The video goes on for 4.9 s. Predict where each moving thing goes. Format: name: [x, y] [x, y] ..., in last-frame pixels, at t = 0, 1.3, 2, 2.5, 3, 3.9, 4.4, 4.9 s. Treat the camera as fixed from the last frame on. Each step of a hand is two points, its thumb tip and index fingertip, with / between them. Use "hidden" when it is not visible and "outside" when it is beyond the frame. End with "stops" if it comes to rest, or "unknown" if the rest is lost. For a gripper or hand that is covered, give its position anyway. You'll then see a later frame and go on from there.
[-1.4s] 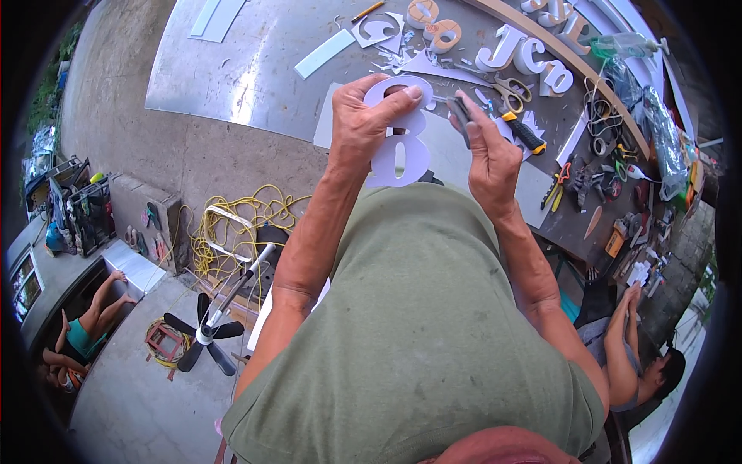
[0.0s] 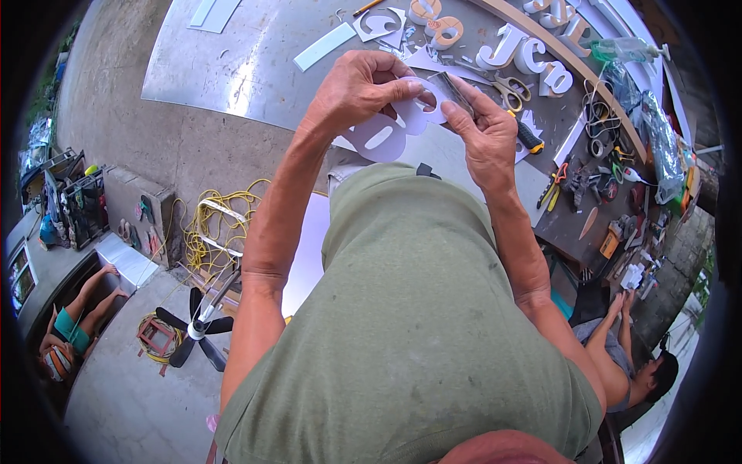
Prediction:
white cut-out letter g: [398, 117] [413, 53] [404, 46] [389, 58] [385, 54] [382, 40] [385, 45] [380, 38]
dark folded sandpaper: [457, 93] [483, 52] [481, 49] [458, 65] [451, 74] [451, 59] [454, 50] [452, 32]
left hand: [422, 87]/[416, 86] [453, 66]/[443, 53] [451, 61]/[448, 45] [432, 67]/[429, 56] [436, 65]/[432, 55] [439, 50]/[436, 44] [440, 61]/[436, 49] [436, 54]/[433, 41]
right hand: [448, 103]/[449, 75] [476, 58]/[482, 33] [476, 55]/[479, 29] [451, 79]/[458, 42] [443, 89]/[461, 50] [457, 80]/[463, 41] [460, 73]/[464, 35] [457, 65]/[460, 22]

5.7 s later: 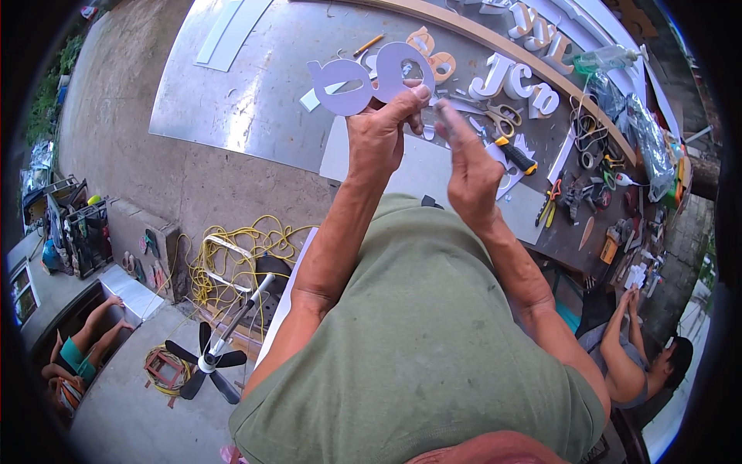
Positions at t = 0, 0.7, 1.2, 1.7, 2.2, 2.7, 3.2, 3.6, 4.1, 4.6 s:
dark folded sandpaper: [444, 121] [448, 86] [449, 75] [441, 74] [435, 92] [440, 79] [440, 66] [439, 90] [441, 79] [435, 69]
left hand: [419, 93]/[415, 81] [419, 88]/[416, 76] [419, 94]/[411, 72] [416, 82]/[408, 73] [417, 77]/[410, 74] [425, 78]/[418, 74] [428, 89]/[419, 78] [423, 84]/[415, 75] [422, 84]/[415, 73] [424, 96]/[418, 86]
right hand: [456, 135]/[448, 104] [442, 97]/[446, 68] [440, 83]/[439, 56] [436, 98]/[447, 62] [436, 113]/[447, 75] [443, 106]/[452, 69] [447, 89]/[450, 50] [439, 116]/[448, 78] [443, 103]/[448, 66] [443, 93]/[443, 55]

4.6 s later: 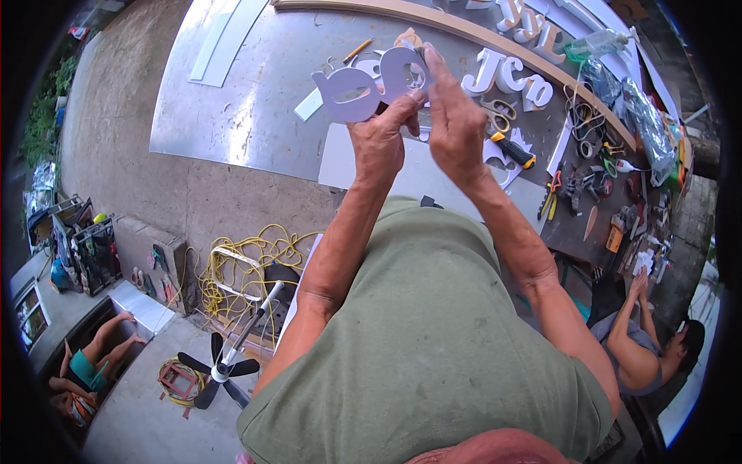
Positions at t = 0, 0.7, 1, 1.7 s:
white cut-out letter g: [374, 86] [363, 89] [371, 99] [446, 118]
dark folded sandpaper: [425, 70] [438, 104] [471, 83] hidden
left hand: [416, 97]/[410, 88] [388, 95]/[392, 95] [399, 111]/[400, 107] [425, 129]/[430, 123]
right hand: [435, 94]/[433, 55] [454, 110]/[439, 100] [480, 85]/[472, 89] [481, 129]/[461, 138]

